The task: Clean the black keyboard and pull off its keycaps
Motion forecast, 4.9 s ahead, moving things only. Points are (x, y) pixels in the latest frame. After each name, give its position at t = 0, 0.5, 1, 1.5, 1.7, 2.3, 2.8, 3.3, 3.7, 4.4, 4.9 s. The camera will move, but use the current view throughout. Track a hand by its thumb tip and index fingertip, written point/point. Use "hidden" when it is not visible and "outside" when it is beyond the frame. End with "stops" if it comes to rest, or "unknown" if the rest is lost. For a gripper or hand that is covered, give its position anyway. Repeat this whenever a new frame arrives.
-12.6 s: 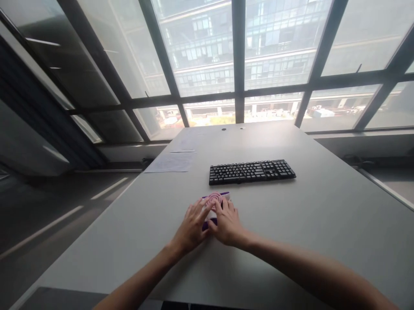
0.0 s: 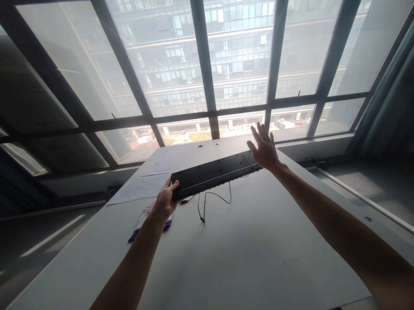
black wired keyboard: (219, 173) (218, 170) (225, 180) (226, 170) (237, 168) (235, 193) (229, 193) (226, 200) (227, 201) (239, 199) (241, 199)
left hand: (180, 182)/(176, 172) (171, 186)/(171, 178) unknown
right hand: (248, 144)/(250, 127) (274, 152)/(271, 139) (263, 172)/(258, 165) (266, 172)/(270, 174) (273, 165)/(277, 170) (272, 192)/(277, 197) (260, 187)/(265, 192) (259, 189)/(265, 195) (263, 194)/(269, 194) (272, 189)/(272, 184) (275, 188)/(272, 186)

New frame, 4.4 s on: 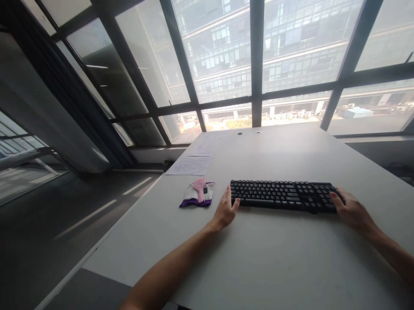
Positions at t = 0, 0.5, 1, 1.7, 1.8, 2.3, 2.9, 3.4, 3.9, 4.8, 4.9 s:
white cleaning wipe: (193, 193) (193, 193) (193, 193) (201, 193) (199, 192) (235, 172) (256, 188) (262, 183) (255, 181) stops
left hand: (239, 199)/(230, 186) (194, 189)/(195, 192) (206, 189)/(201, 183) (200, 193)/(201, 177) (196, 191)/(198, 176) (199, 191)/(198, 180) (231, 187)/(231, 188) (236, 191)/(236, 195) (237, 190)/(238, 192) (234, 189)/(237, 188) (234, 189)/(237, 188)
right hand: (332, 193)/(332, 187) (344, 194)/(338, 190) (287, 197)/(282, 196) (208, 186)/(208, 188) (206, 183)/(205, 184) (251, 162)/(252, 164) (253, 184)/(255, 187) (252, 188)/(252, 190) (237, 194)/(236, 198) stops

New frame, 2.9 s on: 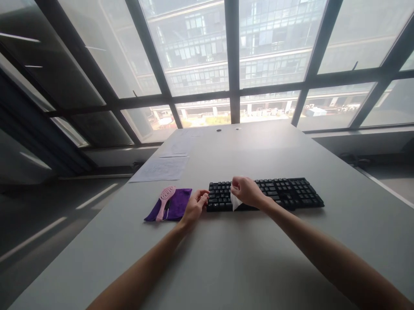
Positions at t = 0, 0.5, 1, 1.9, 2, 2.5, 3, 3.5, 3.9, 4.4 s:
white cleaning wipe: (236, 199) (243, 191) (234, 189) (232, 191) (233, 191) (231, 191) (229, 189) (235, 186) (243, 184) (232, 185)
left hand: (209, 194)/(210, 194) (215, 198)/(215, 201) (216, 197)/(218, 198) (213, 196)/(216, 193) (213, 196)/(216, 193) (207, 196)/(209, 195) (211, 202)/(210, 197) (221, 215)/(216, 194) (219, 211)/(214, 194) (218, 210)/(217, 196)
right hand: (233, 187)/(235, 190) (232, 192)/(233, 194) (216, 201)/(216, 205) (214, 202)/(213, 207) (215, 201)/(215, 207) (216, 193)/(212, 195) (216, 190)/(215, 194) (213, 188)/(215, 188) (225, 181)/(223, 182) (218, 191)/(216, 192)

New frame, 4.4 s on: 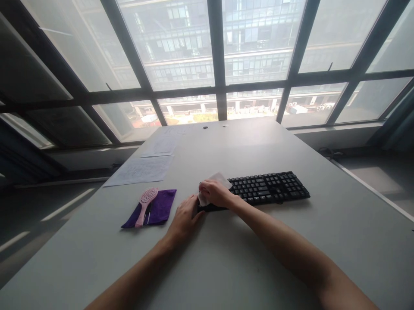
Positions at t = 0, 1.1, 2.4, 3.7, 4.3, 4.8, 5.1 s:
white cleaning wipe: (215, 185) (214, 192) (228, 190) (228, 189) (225, 193) (231, 190) (235, 187)
right hand: (203, 191)/(201, 192) (202, 199)/(202, 203) (215, 193)/(216, 197) (215, 195)/(215, 197) (209, 197)/(210, 201) (215, 192)/(216, 195) (224, 188)/(223, 189)

